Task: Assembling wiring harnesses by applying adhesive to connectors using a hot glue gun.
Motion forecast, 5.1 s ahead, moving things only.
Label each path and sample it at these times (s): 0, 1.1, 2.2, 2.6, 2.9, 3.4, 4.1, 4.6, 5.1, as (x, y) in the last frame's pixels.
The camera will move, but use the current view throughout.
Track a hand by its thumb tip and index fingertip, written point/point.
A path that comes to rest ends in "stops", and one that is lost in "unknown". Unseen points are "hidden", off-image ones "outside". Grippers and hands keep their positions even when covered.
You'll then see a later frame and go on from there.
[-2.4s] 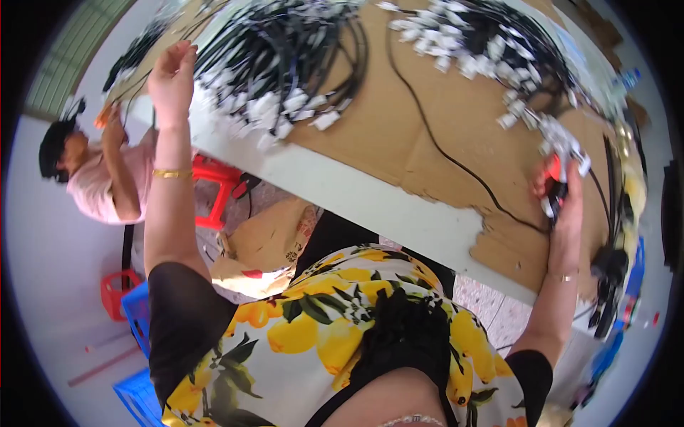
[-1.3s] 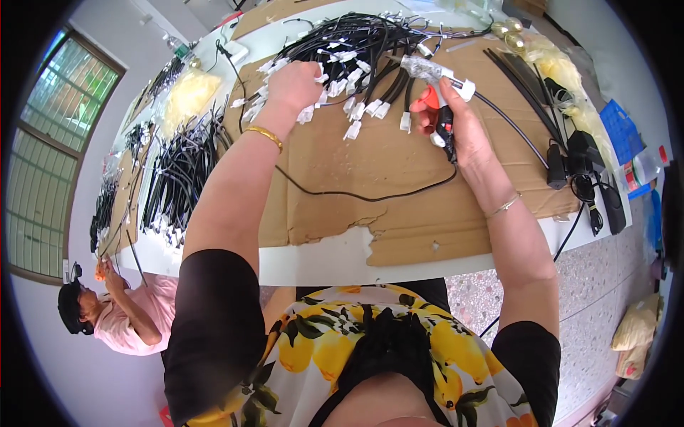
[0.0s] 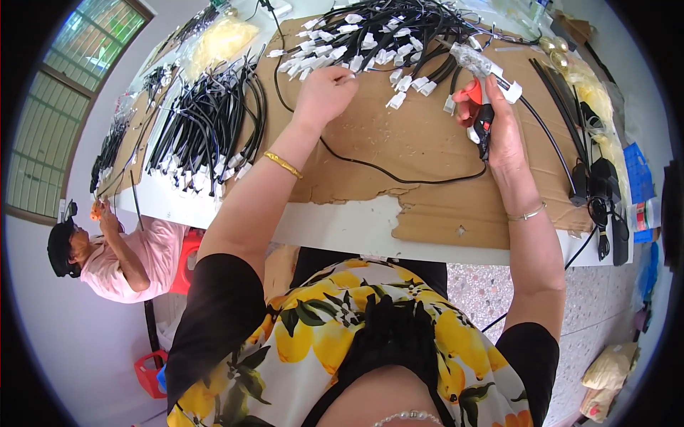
white hot glue gun: (484, 75) (453, 100) stops
black cable with white connector: (387, 45) (379, 55) (382, 57) (380, 55) (378, 56) (377, 56) (380, 59) (388, 59) (386, 55)
left hand: (352, 77)/(346, 75) (373, 97)/(376, 87) (377, 107)/(376, 99) (376, 107)/(374, 99) (379, 106)/(375, 98) (376, 103)/(377, 97) (373, 104)/(382, 95) (369, 101)/(375, 89) (371, 101)/(374, 92)
right hand: (491, 77)/(470, 90) (449, 114)/(439, 122) (440, 122)/(446, 132) (439, 121)/(446, 129) (439, 121)/(446, 129) (440, 116)/(447, 126) stops

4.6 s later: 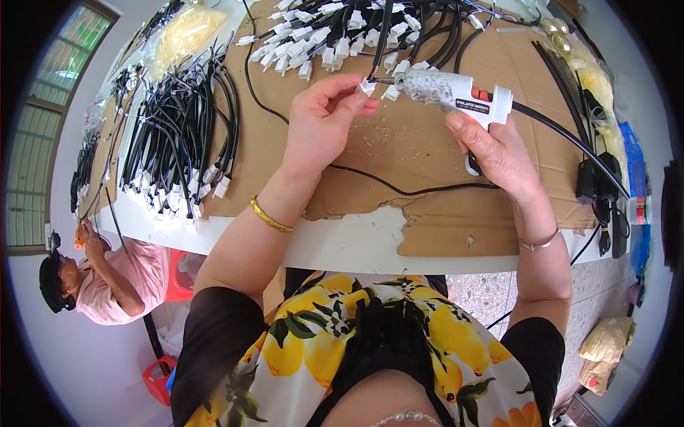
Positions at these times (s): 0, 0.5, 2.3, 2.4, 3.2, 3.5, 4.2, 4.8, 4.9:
black cable with white connector: (383, 43) (380, 38) (403, 52) (403, 52) (417, 55) (416, 56) (415, 53) (407, 46) (408, 43)
left hand: (361, 94)/(366, 79) (362, 94)/(365, 82) (362, 99)/(358, 89) (362, 98)/(357, 89) (362, 97)/(362, 87) (364, 100)/(363, 88) (356, 91)/(359, 79) (353, 87)/(355, 69) (352, 84)/(354, 67)

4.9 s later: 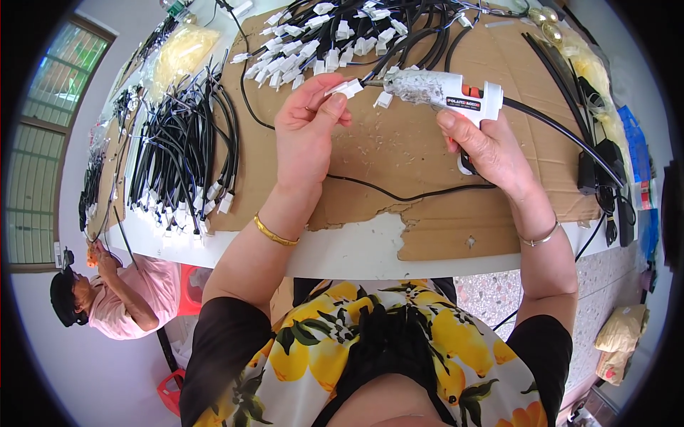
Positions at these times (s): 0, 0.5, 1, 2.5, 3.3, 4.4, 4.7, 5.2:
white hot glue gun: (451, 92) (447, 90) (448, 95) (455, 92) (478, 83) (480, 74) stops
black cable with white connector: (393, 50) (391, 50) (408, 52) (396, 50) (383, 47) (393, 52) (391, 54) (389, 59)
left hand: (342, 96)/(342, 79) (352, 105)/(348, 92) (365, 112)/(366, 105) (342, 97)/(337, 86) (365, 91)/(357, 93) (370, 113)/(374, 90) (381, 120)/(380, 88) (386, 126)/(383, 98)
right hand: (442, 116)/(449, 128) (439, 111)/(448, 126) (440, 118)/(443, 127) (444, 111)/(456, 131) (479, 97)/(478, 117) (481, 87)/(480, 112) (480, 81)/(479, 109) (481, 81)/(481, 109)

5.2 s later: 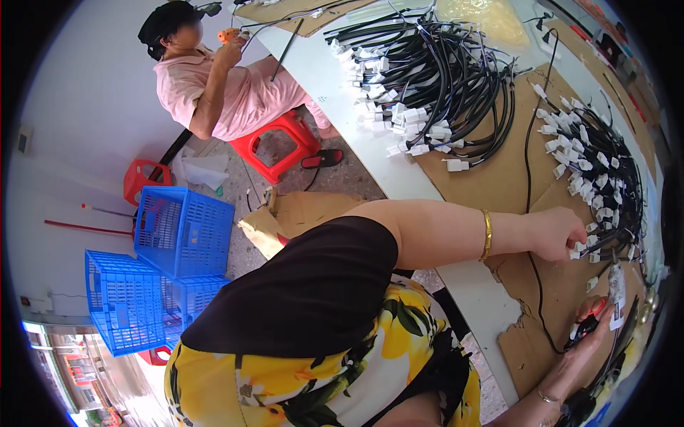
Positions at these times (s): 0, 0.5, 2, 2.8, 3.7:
white hot glue gun: (617, 299) (612, 294) (611, 295) (605, 294) (604, 292)
black cable with white connector: (607, 238) (596, 225) (597, 230) (596, 242) (595, 243)
left hand: (567, 261)/(580, 245) (556, 217)/(564, 208) (570, 223)/(572, 217) (576, 220)/(585, 216) (577, 222)/(586, 218)
right hand: (613, 303)/(597, 312) (609, 300)/(590, 304) (608, 303)/(584, 312) (597, 299)/(579, 305) (594, 297)/(578, 316)

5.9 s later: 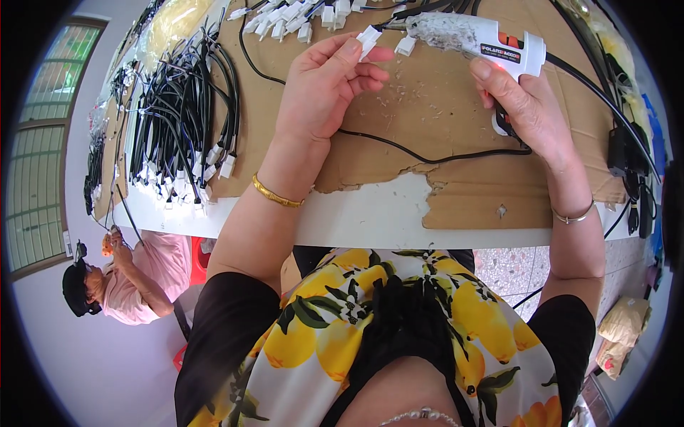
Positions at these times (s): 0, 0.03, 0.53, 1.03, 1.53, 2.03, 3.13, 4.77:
left hand: (356, 42)/(371, 39) (356, 41)/(372, 39) (343, 37)/(371, 47) (351, 40)/(382, 54) (347, 43)/(378, 55) (349, 43)/(381, 56) (343, 40)/(375, 57) (340, 43)/(371, 60)
right hand: (474, 63)/(488, 90) (473, 64)/(488, 90) (473, 61)/(486, 87) (472, 68)/(481, 86) (472, 67)/(478, 85) (468, 75)/(473, 79) (466, 77)/(471, 76) (476, 59)/(490, 102)

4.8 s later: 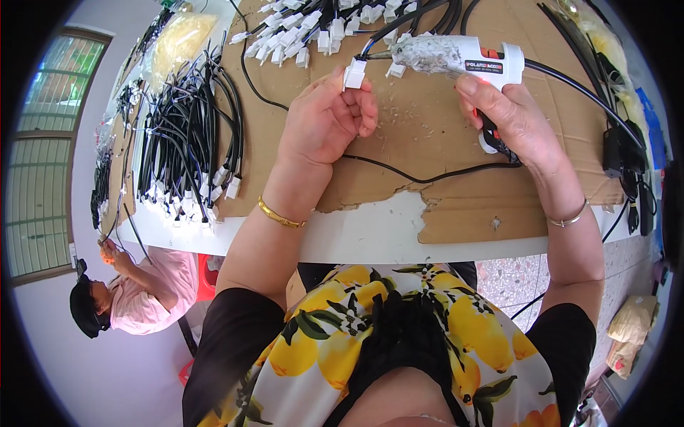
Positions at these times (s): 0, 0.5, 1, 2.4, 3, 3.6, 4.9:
black cable with white connector: (393, 25) (394, 24) hidden (401, 21) (397, 20) (395, 24) (410, 27)
right hand: (461, 79)/(479, 118) (461, 82)/(477, 113) (466, 73)/(471, 106) (465, 76)/(481, 110) (464, 77)/(473, 106) (460, 83)/(471, 105) (466, 82)/(474, 96)

